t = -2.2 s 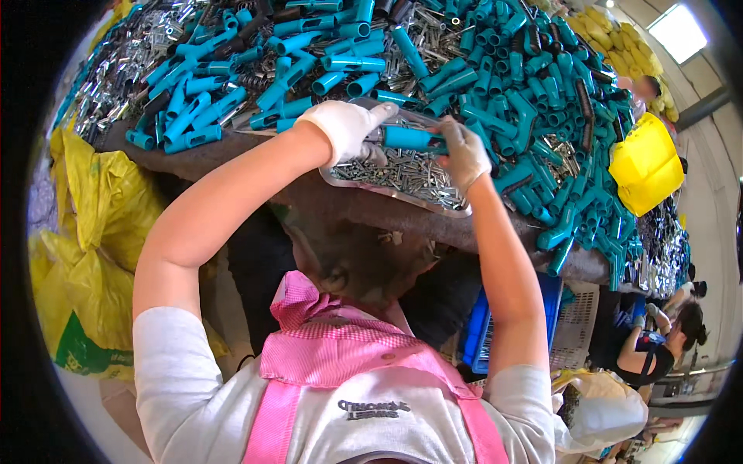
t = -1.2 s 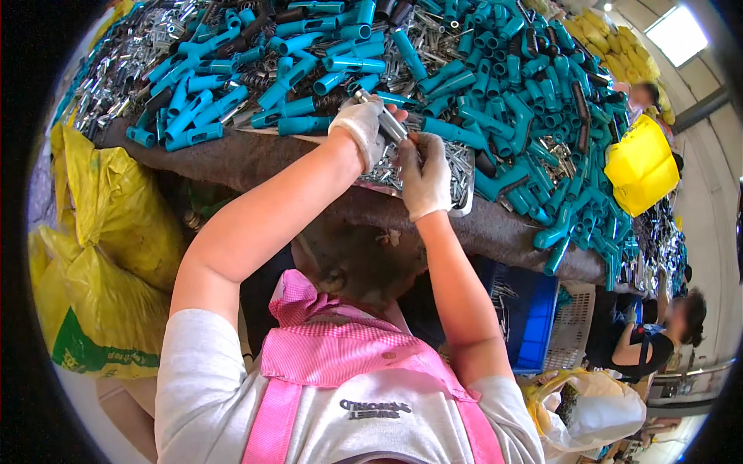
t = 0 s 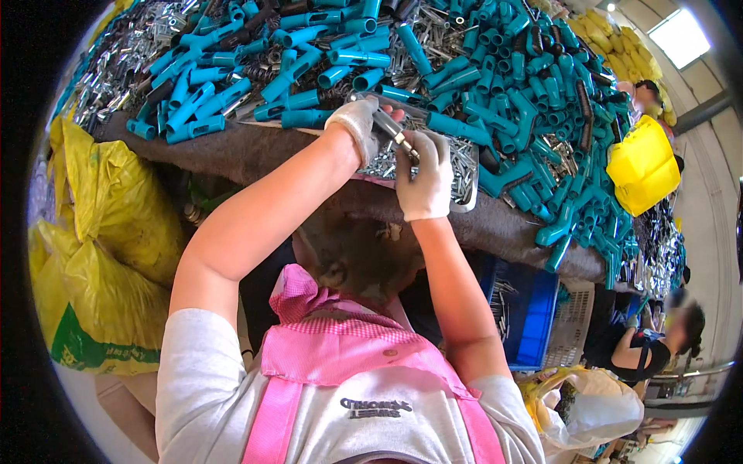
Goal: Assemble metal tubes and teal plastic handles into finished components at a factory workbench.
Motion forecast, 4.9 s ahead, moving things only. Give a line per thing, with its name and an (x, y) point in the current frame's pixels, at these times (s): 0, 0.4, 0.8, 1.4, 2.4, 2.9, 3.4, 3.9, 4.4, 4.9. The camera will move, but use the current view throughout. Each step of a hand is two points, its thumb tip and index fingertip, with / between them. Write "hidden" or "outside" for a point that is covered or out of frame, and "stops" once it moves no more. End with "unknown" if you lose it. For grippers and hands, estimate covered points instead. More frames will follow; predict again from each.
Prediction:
slotted metal tube with rod: (389, 125) (389, 127) (361, 101) (392, 148) (362, 133) (364, 126) (385, 132) (371, 133) (331, 144) (322, 183)
short metal sleeve: (410, 151) (408, 151) (429, 158) hidden hidden hidden hidden hidden (386, 117) (386, 117)
left hand: (373, 96)/(376, 101) (374, 96)/(376, 102) (346, 78)/(341, 83) (417, 137)/(423, 138) (375, 117)/(382, 125) (395, 122)/(393, 131) (394, 120)/(402, 125) (375, 127)/(386, 121) (334, 132)/(341, 134) (331, 125)/(340, 128)
right hand: (400, 149)/(411, 128) (399, 152)/(409, 131) (419, 159)/(426, 143) (443, 112)/(440, 108) (464, 94)/(486, 84) (412, 119)/(400, 118) (431, 111)/(418, 107) (427, 109)/(410, 109) (433, 105)/(443, 91) (356, 160)/(368, 128)

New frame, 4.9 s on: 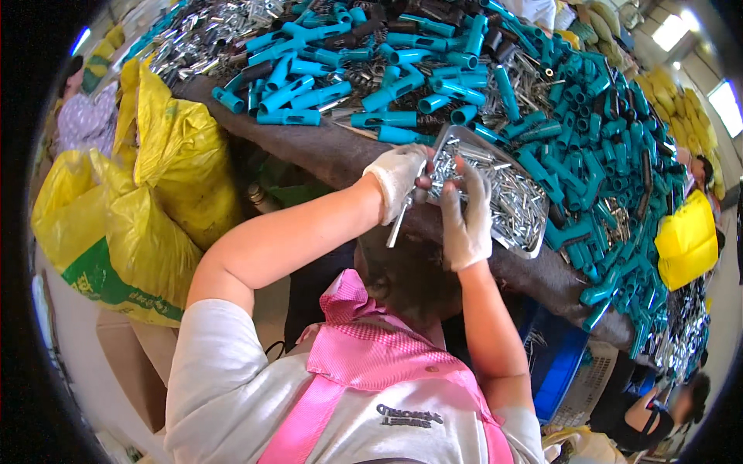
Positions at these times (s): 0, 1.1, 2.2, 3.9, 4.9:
slotted metal tube with rod: (409, 202) (385, 128) (374, 121) stops
slotted metal tube with rod: hidden hidden (427, 220) (414, 220) (415, 266)
left hand: (427, 150)/(433, 154) (384, 139)/(375, 118) (403, 183)/(414, 184) (405, 222)/(417, 214) (409, 263)/(425, 260)
right hand: (448, 189)/(463, 163) (530, 108)/(528, 99) (435, 250)/(448, 214) (508, 169)/(507, 162) (475, 255)/(467, 252)

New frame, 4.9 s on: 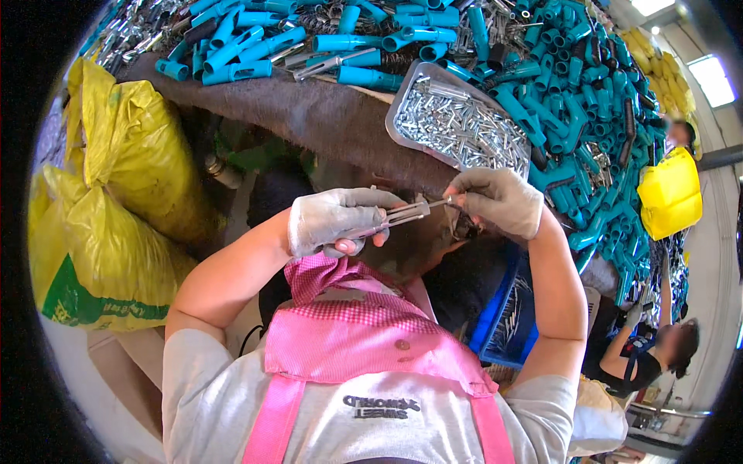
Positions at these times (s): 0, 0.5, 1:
slotted metal tube with rod: (392, 218) (392, 231) (398, 244)
small silver screw: (440, 203) (443, 225) (441, 237)
left hand: (385, 216)/(403, 211) (385, 230)/(402, 224) (394, 243)/(408, 239)
right hand: (458, 202)/(449, 199) (463, 224)/(453, 220) (444, 239)/(437, 234)

